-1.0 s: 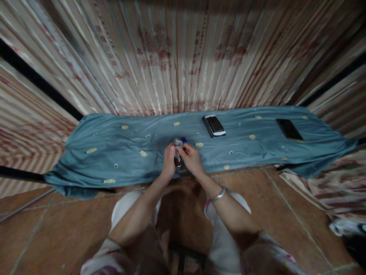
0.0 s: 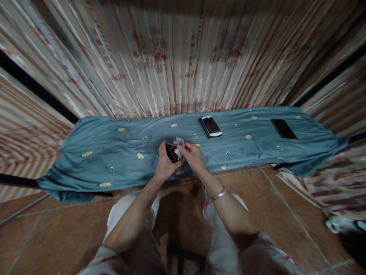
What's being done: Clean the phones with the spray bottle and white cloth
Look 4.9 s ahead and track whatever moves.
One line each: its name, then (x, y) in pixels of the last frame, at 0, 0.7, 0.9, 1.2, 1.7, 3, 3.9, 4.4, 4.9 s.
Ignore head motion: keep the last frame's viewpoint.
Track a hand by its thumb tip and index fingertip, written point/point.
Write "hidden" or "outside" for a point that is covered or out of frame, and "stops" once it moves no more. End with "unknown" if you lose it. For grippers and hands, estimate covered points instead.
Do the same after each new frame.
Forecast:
brown checkered phone: (172, 153) (172, 152) (171, 149) (168, 147) (164, 146) hidden (138, 153) (142, 154) hidden
white cloth: (179, 147) (176, 150) (183, 147) (182, 147) (177, 152) (152, 158) (138, 157) (129, 163) (132, 147)
left hand: (181, 161)/(167, 140) (178, 162)/(169, 140) (177, 158)/(161, 136) (176, 154)/(156, 134) (165, 145)/(157, 142) unknown
right hand: (176, 146)/(177, 148) (180, 149)/(175, 147) (181, 143)/(180, 149) (179, 143)/(179, 145) (175, 147)/(173, 152) (150, 182)/(150, 156) (139, 183)/(138, 156) (129, 188)/(128, 161) (128, 161)/(133, 141)

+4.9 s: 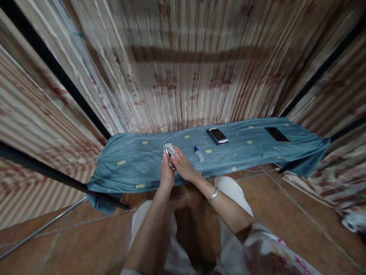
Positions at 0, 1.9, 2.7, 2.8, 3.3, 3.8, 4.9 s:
white cloth: (169, 149) (191, 152) (194, 155) (194, 155) (194, 153) stops
right hand: (169, 158)/(167, 145) (194, 158)/(187, 153) (197, 156)/(189, 153) (198, 156)/(189, 153) (196, 154)/(190, 155) (199, 156)/(191, 153) (198, 153)/(195, 153)

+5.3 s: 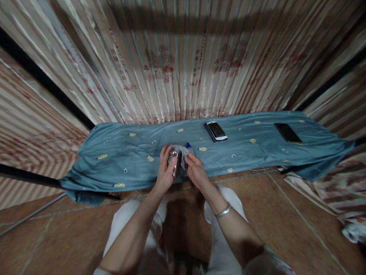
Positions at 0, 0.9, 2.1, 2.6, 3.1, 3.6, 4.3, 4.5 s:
brown checkered phone: (177, 163) (168, 161) (167, 159) (168, 160) (165, 155) (172, 156) (177, 162) (179, 163)
white cloth: (181, 154) (178, 166) (174, 168) (175, 168) (176, 164) (180, 164) (185, 159) (186, 160)
left hand: (175, 157)/(173, 147) (159, 150)/(167, 154) (165, 148)/(166, 154) (168, 149)/(167, 156) (172, 151)/(166, 152) (173, 157)/(169, 149) (183, 167)/(176, 150) (188, 172)/(177, 150)
right hand: (182, 157)/(181, 152) (178, 167)/(172, 164) (178, 170)/(172, 166) (179, 168)/(172, 166) (179, 167)/(173, 168) (181, 166)/(178, 169) (187, 160)/(186, 166) (188, 160)/(188, 167)

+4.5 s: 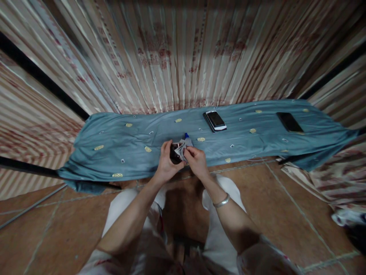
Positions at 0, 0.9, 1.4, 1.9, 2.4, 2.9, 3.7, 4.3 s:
brown checkered phone: (176, 154) (175, 151) (179, 154) (175, 155) (167, 148) (172, 153) (169, 150) (171, 147)
white cloth: (182, 150) (184, 145) (185, 144) (175, 142) (169, 148) (171, 144) (172, 144) (168, 148)
left hand: (184, 162)/(173, 140) (180, 162)/(168, 136) (181, 165)/(177, 140) (181, 159)/(168, 135) (175, 157)/(156, 131) (178, 159)/(167, 136) (177, 157)/(158, 132) (174, 156)/(159, 134)
right hand: (184, 150)/(184, 157) (184, 146)/(187, 155) (186, 146)/(187, 156) (177, 154)/(172, 141) (176, 157)/(169, 147) (175, 158)/(168, 147) (176, 155)/(173, 142) (169, 161)/(164, 148)

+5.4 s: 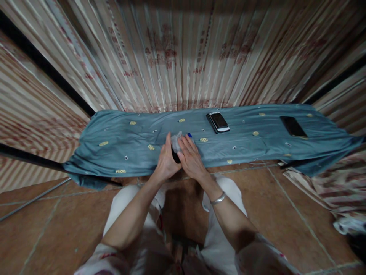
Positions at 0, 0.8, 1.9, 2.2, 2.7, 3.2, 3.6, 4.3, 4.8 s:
brown checkered phone: (176, 153) (173, 143) (170, 143) (174, 143) (176, 144) (172, 143) (177, 146) stops
white cloth: (177, 142) (170, 147) (174, 148) (175, 149) (175, 147) (176, 147) (177, 146) (178, 145) (181, 145)
left hand: (183, 159)/(168, 133) (177, 150)/(160, 129) (176, 154)/(158, 128) (178, 155)/(165, 130) (181, 156)/(167, 132) (178, 154)/(159, 127) (179, 157)/(167, 132) (182, 158)/(170, 131) (185, 155)/(171, 127)
right hand: (178, 153)/(176, 138) (171, 161)/(167, 151) (175, 158)/(169, 152) (172, 160)/(167, 155) (170, 160)/(168, 155) (176, 158)/(170, 151) (175, 158)/(170, 150) (179, 153)/(173, 147) (184, 147)/(178, 143)

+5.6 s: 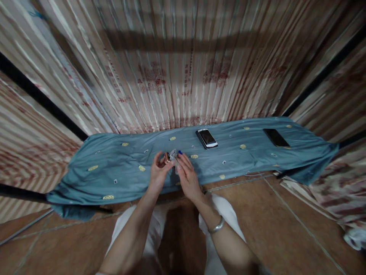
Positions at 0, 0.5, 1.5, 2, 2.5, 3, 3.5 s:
brown checkered phone: (167, 159) (167, 167) (171, 176) (169, 171) (167, 167) (171, 171) (173, 174)
white cloth: (174, 158) (173, 163) (170, 167) (166, 168) (172, 163) (176, 162) (173, 163)
left hand: (174, 161)/(163, 152) (162, 153)/(172, 160) (167, 160)/(174, 165) (161, 157)/(172, 164) (156, 154)/(169, 157) (161, 156)/(174, 160) (168, 158)/(178, 162)
right hand: (178, 166)/(173, 157) (175, 171)/(172, 160) (175, 174)/(167, 165) (172, 175)/(162, 167) (177, 173)/(169, 163) (181, 171)/(174, 160) (178, 173)/(170, 162)

